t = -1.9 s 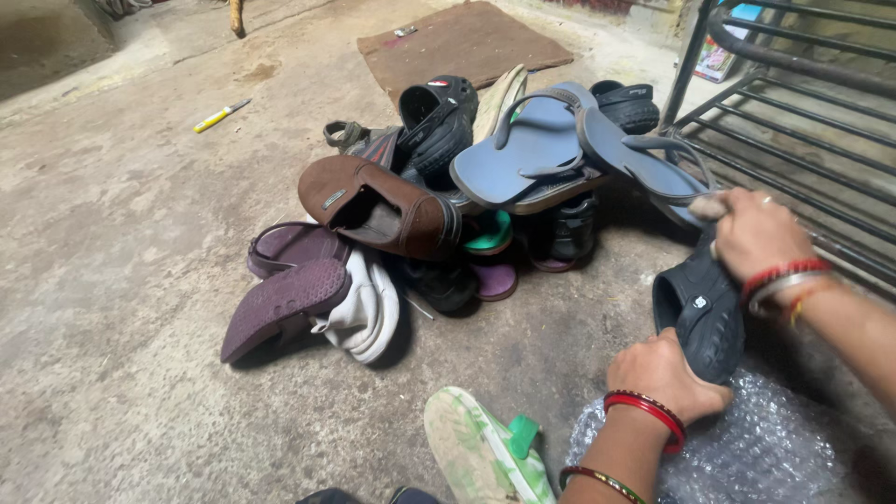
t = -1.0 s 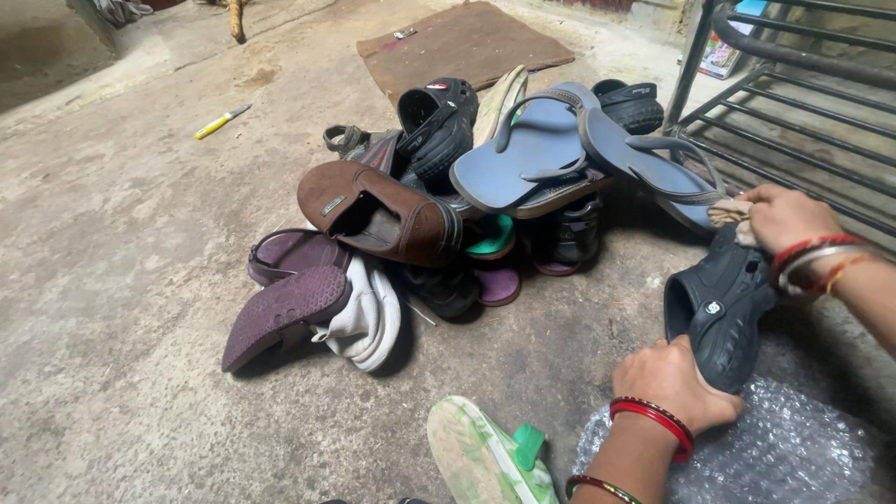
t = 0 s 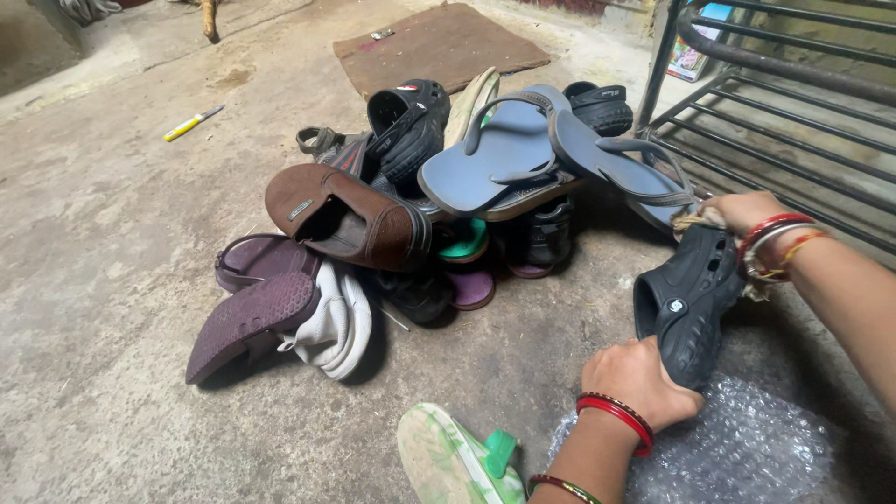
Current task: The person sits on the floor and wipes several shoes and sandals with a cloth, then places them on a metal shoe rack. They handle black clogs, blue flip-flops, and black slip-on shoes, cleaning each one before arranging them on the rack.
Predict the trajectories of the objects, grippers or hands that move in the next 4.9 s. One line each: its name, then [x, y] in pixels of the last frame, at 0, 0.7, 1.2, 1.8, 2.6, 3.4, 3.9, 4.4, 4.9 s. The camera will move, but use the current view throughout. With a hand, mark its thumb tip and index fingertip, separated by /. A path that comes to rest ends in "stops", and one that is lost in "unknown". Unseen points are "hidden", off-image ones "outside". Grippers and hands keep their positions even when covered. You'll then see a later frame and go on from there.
black clog with red-and-white charm: [689, 301] [802, 305] [890, 290] [840, 306] [760, 280] [657, 329] [628, 305] [733, 304] [660, 325]
beige cloth: [703, 221] outside outside [874, 218] [786, 280] [728, 363] [627, 259] [800, 319] [653, 278]
left hand: [693, 403]/[653, 368] [702, 419]/[683, 329] [829, 365]/[731, 236] [867, 340]/[841, 242] [757, 335]/[726, 237] [630, 367]/[569, 286] [640, 362]/[584, 285] [671, 351]/[709, 290] [660, 400]/[587, 325]
right hand: [705, 208]/[697, 215] outside outside [879, 203]/[873, 195] [797, 231]/[788, 221] [743, 296]/[748, 292] [681, 270]/[661, 243] [824, 274]/[786, 273] [677, 322]/[641, 290]

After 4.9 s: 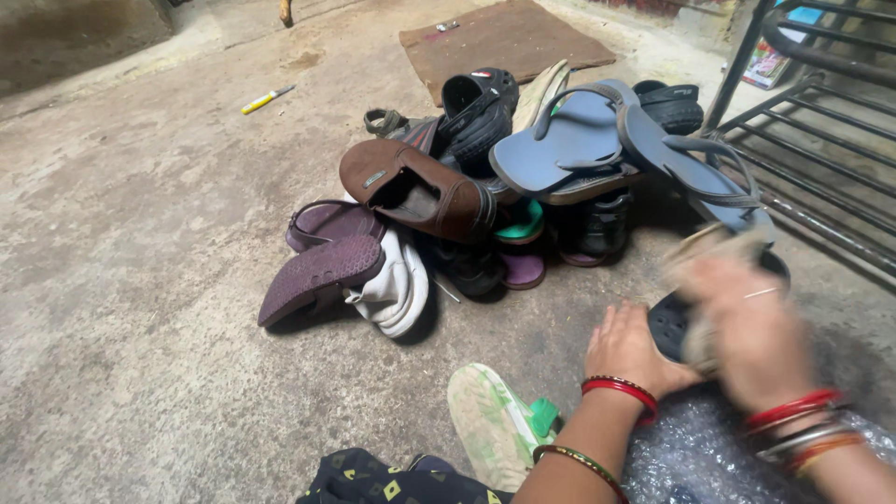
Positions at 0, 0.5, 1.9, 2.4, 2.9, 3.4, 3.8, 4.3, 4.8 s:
black clog with red-and-white charm: [707, 311] [722, 294] [719, 294] [710, 314] [705, 299] [705, 295] [699, 293] [711, 304] [706, 294]
beige cloth: [707, 259] [653, 271] [680, 256] [783, 275] [758, 309] [753, 318] [745, 302] [767, 238] [766, 279]
right hand: [727, 299]/[693, 270] [640, 287]/[657, 296] [675, 332]/[654, 290] [849, 238]/[817, 259] [725, 317]/[770, 299] [755, 311]/[758, 312] [758, 286]/[760, 281] [786, 235]/[765, 244] [788, 274]/[766, 280]

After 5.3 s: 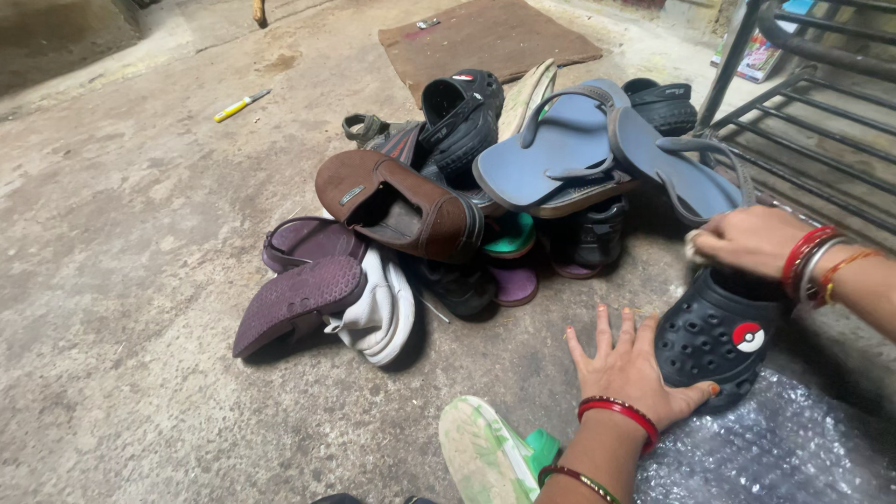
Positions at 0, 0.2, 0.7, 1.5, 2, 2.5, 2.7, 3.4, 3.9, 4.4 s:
black clog with red-and-white charm: [717, 332] [713, 339] [709, 343] [731, 326] [728, 316] [787, 286] [820, 281] outside outside outside
beige cloth: [697, 246] [664, 281] [664, 272] [793, 324] [780, 387] [830, 381] stops
left hand: [717, 395]/[649, 311] [713, 394]/[634, 322] [710, 395]/[626, 327] [717, 390]/[627, 322] [742, 396]/[628, 336] [791, 343]/[728, 245] [789, 326]/[777, 207] outside outside outside
right hand: [697, 239]/[709, 249] [661, 273]/[678, 280] [673, 266]/[673, 260] [815, 291]/[819, 324] [775, 384]/[788, 365] [875, 267]/[890, 257] outside outside outside outside

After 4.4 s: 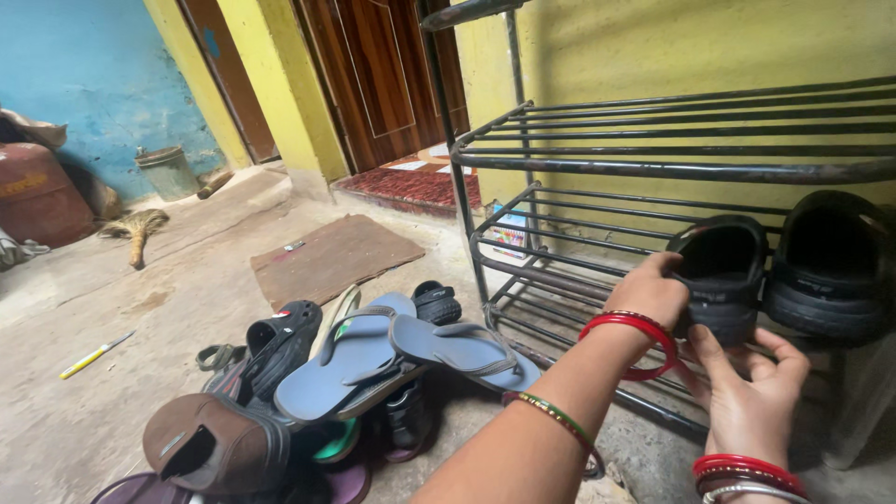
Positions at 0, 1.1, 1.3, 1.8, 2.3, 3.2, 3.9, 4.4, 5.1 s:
black clog with red-and-white charm: [718, 276] [737, 251] [723, 262] [723, 262] hidden hidden hidden hidden hidden
beige cloth: [602, 494] [602, 494] [602, 494] [602, 494] outside [442, 457] [498, 434] [493, 419] [532, 410]
blue flip-flop with grey straps: [343, 364] [343, 364] [343, 364] [343, 364] [343, 364] [343, 364] [338, 366] [327, 386] [388, 373]
left hand: [675, 291]/[673, 258] [700, 346]/[687, 275] [688, 366]/[681, 305] [605, 432]/[586, 394] outside/[550, 467] [335, 455]/[321, 400] [302, 430]/[279, 391] [301, 458]/[246, 415] [363, 465]/[298, 399]
right hand: [697, 332]/[757, 331] [682, 358]/[730, 317] [660, 366]/[699, 312] [605, 428]/[606, 372] [604, 501]/[584, 456] [398, 478]/[398, 420] [488, 460]/[484, 428] [468, 434]/[472, 410] [519, 421]/[514, 396]

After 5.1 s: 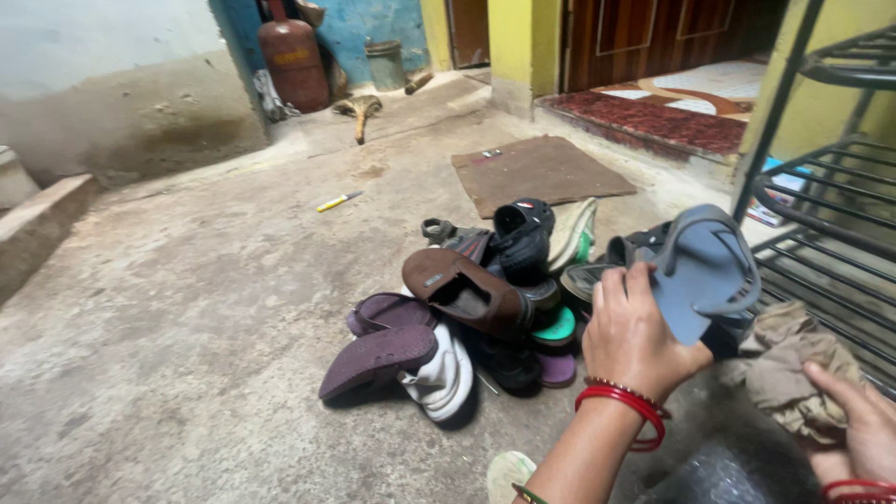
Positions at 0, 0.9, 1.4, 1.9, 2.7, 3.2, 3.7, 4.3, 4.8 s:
beige cloth: [794, 371] [711, 410] [665, 427] [680, 406] [679, 405] [753, 381] [743, 372] [718, 376] [778, 374]
blue flip-flop with grey straps: [697, 277] [751, 432] [749, 424] [745, 428] [754, 424] [740, 432] [726, 433] [730, 437] [737, 436]
left hand: [704, 339]/[649, 267] outside/[650, 421] [696, 497]/[644, 423] [696, 497]/[643, 426] [699, 489]/[648, 416] [726, 502]/[677, 393] outside/[749, 447] [756, 495]/[744, 443] [747, 488]/[743, 443]
right hand: [815, 370]/[801, 347] [724, 422]/[733, 405] [680, 481]/[672, 457] [686, 457]/[703, 455] [698, 461]/[700, 444] [804, 396]/[821, 386] [788, 372]/[795, 363] [752, 419]/[737, 393] [835, 405]/[830, 394]

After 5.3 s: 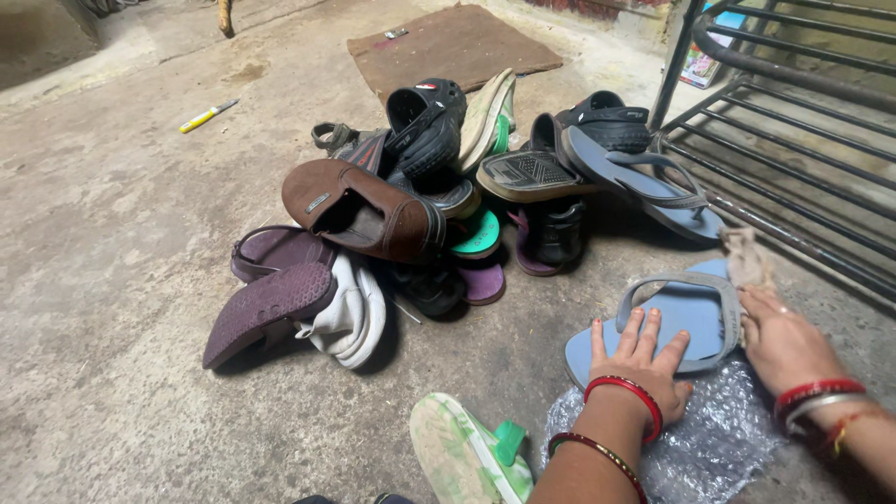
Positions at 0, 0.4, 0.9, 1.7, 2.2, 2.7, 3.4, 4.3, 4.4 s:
beige cloth: [749, 263] [723, 233] [756, 272] [797, 290] [776, 398] [885, 442] [885, 442] hidden hidden
blue flip-flop with grey straps: [665, 325] [668, 319] [666, 318] [674, 316] [694, 318] [673, 306] [885, 111] outside outside
left hand: [689, 385]/[682, 331] [695, 377]/[683, 329] [694, 377]/[684, 328] [692, 378]/[685, 327] [699, 405]/[693, 334] [681, 378]/[603, 310] [884, 231]/[708, 139] outside outside
right hand: [747, 316]/[743, 293] [736, 266]/[728, 245] [738, 330]/[751, 295] [734, 349]/[746, 308] [736, 341]/[757, 363] [722, 338]/[736, 325] outside outside outside

